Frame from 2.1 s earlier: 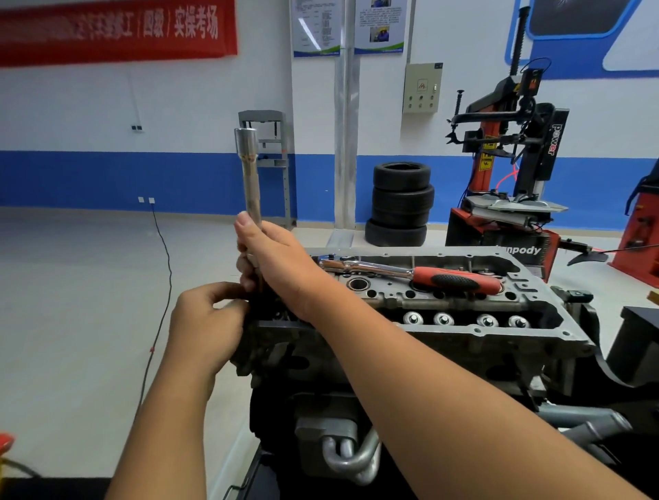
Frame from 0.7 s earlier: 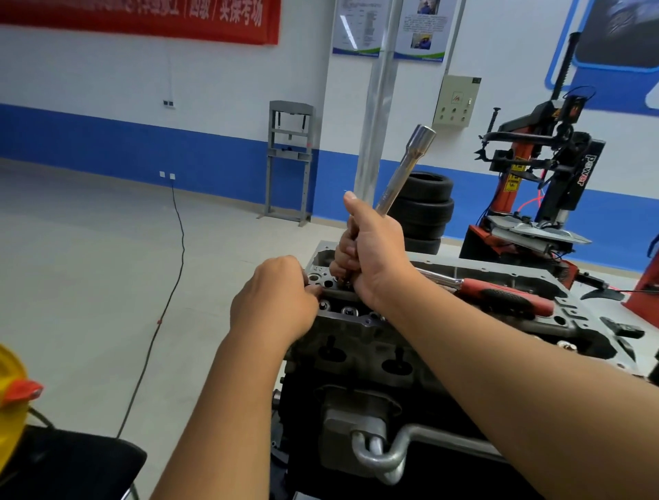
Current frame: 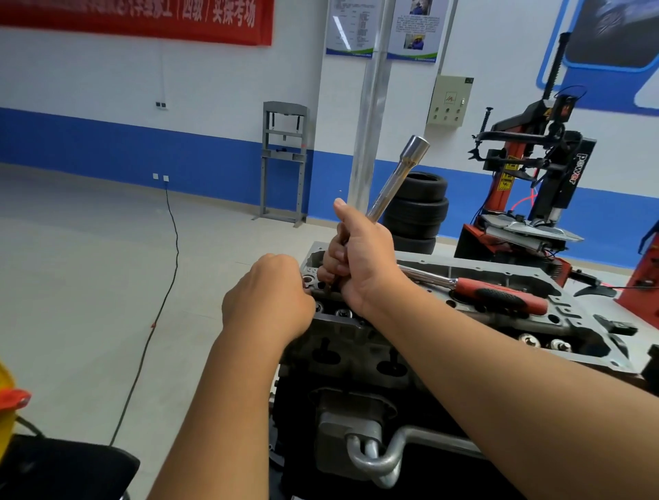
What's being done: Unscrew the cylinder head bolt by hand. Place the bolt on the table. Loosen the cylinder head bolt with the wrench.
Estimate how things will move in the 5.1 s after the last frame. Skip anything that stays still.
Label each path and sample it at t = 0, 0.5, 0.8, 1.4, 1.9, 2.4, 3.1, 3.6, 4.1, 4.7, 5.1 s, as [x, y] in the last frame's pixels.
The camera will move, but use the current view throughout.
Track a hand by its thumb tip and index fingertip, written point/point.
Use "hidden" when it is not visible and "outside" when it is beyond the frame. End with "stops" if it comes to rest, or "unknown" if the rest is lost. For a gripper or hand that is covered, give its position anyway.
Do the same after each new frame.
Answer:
steel socket extension bar: [375, 211] [375, 214] [374, 213] [369, 211] [378, 195] outside hidden hidden hidden [400, 260] [305, 169]
long dark cylinder head bolt: hidden hidden hidden [309, 274] [336, 248] outside hidden hidden hidden hidden hidden
red-handled ratchet wrench: [454, 285] [454, 285] [454, 285] [454, 285] [454, 285] [454, 285] [454, 285] [454, 285] [454, 285] [454, 285] [431, 284]
left hand: [299, 284]/[297, 288] [297, 292]/[299, 285] [299, 287]/[299, 283] [306, 250]/[312, 238] [308, 186]/[317, 184] outside unknown
right hand: [332, 206]/[344, 235] [330, 208]/[342, 236] [329, 208]/[342, 237] [328, 204]/[338, 235] [327, 191]/[340, 227] outside unknown

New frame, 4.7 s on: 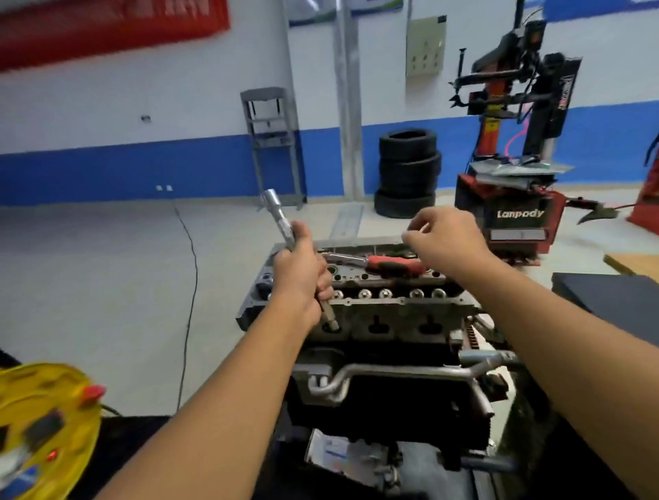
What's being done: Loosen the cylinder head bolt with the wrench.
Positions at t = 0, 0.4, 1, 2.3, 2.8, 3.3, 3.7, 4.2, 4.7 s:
steel socket extension bar: [301, 260] [238, 204] [383, 187] [435, 199] [438, 198] [446, 199] [434, 199] [446, 195] [430, 193]
red-handled ratchet wrench: [369, 263] [369, 268] [512, 268] [537, 191] [495, 157] [505, 156] [521, 151] [504, 156] [515, 146]
left hand: [302, 221]/[314, 255] [238, 175]/[252, 204] [389, 154]/[394, 187] [457, 180]/[441, 210] [463, 185]/[444, 210] [464, 181]/[452, 208] [450, 177]/[441, 203] [468, 181]/[452, 206] [447, 172]/[438, 201]
right hand: [406, 232]/[406, 237] [346, 265]/[358, 261] [450, 178]/[445, 203] [471, 109]/[485, 109] [443, 132]/[451, 119] [458, 130]/[469, 115] [470, 115]/[485, 98] [457, 128]/[469, 113] [467, 118]/[481, 105]

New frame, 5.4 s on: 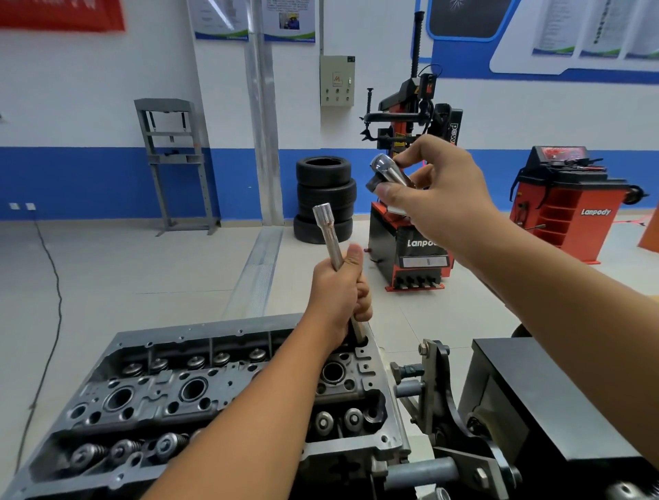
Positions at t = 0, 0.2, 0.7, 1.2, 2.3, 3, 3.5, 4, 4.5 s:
steel socket extension bar: [340, 270] [356, 277] [339, 271] [335, 270] [350, 268] [374, 268] [357, 271] [362, 274] [353, 273]
red-handled ratchet wrench: [427, 206] [425, 207] [420, 209] [417, 211] [406, 202] [409, 201] [416, 204] [434, 213] [432, 217]
left hand: [358, 241]/[351, 279] [380, 256]/[363, 290] [359, 244]/[347, 282] [356, 246]/[345, 286] [376, 251]/[358, 287] [395, 263]/[381, 294] [356, 247]/[376, 275] [374, 267]/[372, 263] [363, 264]/[358, 259]
right hand: [377, 183]/[394, 170] [371, 185]/[387, 173] [366, 185]/[384, 172] [363, 188]/[380, 177] [350, 184]/[364, 165] [352, 195]/[361, 175] [352, 190]/[365, 171] stops

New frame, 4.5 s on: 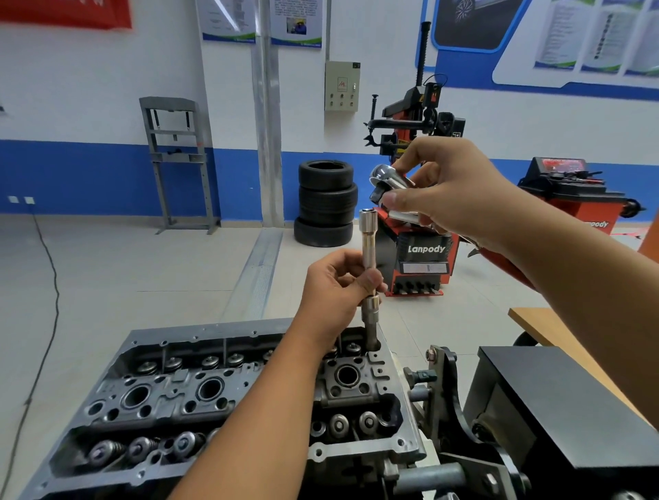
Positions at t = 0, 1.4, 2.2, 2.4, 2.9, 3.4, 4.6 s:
steel socket extension bar: [370, 278] [372, 277] [368, 280] [376, 281] [375, 280] [378, 282] [380, 288]
red-handled ratchet wrench: [453, 227] [460, 243] [438, 225] [454, 235] [454, 227] [466, 204] [508, 237]
left hand: [381, 270]/[375, 265] [385, 306]/[381, 290] [378, 303]/[386, 300] [375, 294]/[390, 300] [387, 301]/[386, 294] [379, 298]/[390, 298] [343, 217]/[401, 250]
right hand: [379, 196]/[392, 179] [379, 199]/[395, 183] [374, 202]/[386, 182] [375, 202]/[389, 181] [378, 207]/[391, 187] [388, 215]/[393, 191] [350, 185]/[389, 221]

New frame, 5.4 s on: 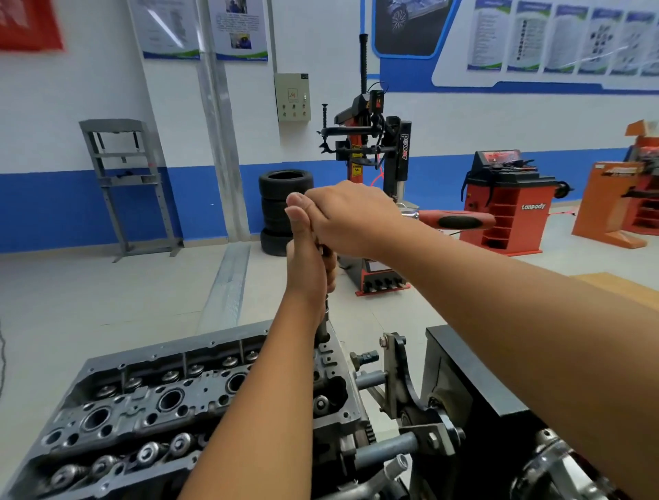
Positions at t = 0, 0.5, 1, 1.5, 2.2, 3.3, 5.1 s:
steel socket extension bar: [324, 283] [334, 288] [330, 289] [331, 249] [329, 273] [310, 289] hidden
red-handled ratchet wrench: [412, 216] [422, 231] [409, 221] [384, 215] [395, 222] [400, 224] [173, 371]
left hand: [292, 203]/[332, 254] [351, 202]/[344, 257] [340, 213]/[337, 257] [356, 226]/[356, 244] [335, 225]/[344, 257] [302, 239]/[322, 265] unknown
right hand: [290, 193]/[316, 221] [388, 196]/[413, 242] [382, 185]/[403, 218] [371, 189]/[385, 213] [383, 192]/[393, 226] [334, 225]/[333, 220] [153, 384]/[155, 364]

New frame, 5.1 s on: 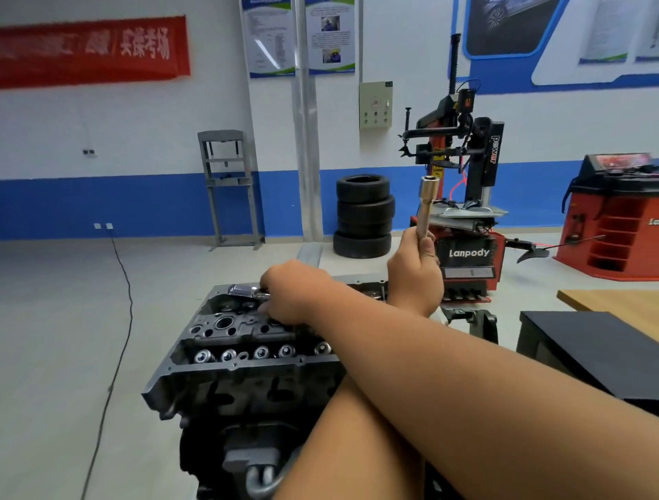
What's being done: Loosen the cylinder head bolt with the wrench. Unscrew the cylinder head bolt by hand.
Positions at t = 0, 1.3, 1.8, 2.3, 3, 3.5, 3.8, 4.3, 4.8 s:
steel socket extension bar: hidden [426, 233] [424, 232] [412, 232] stops
right hand: [267, 304]/[268, 291] [419, 216]/[420, 226] [419, 221]/[410, 227] [389, 253]/[412, 256] [394, 250]/[406, 257] [393, 248]/[411, 251] [403, 246]/[404, 248] [396, 250]/[415, 245] [399, 248]/[407, 253]

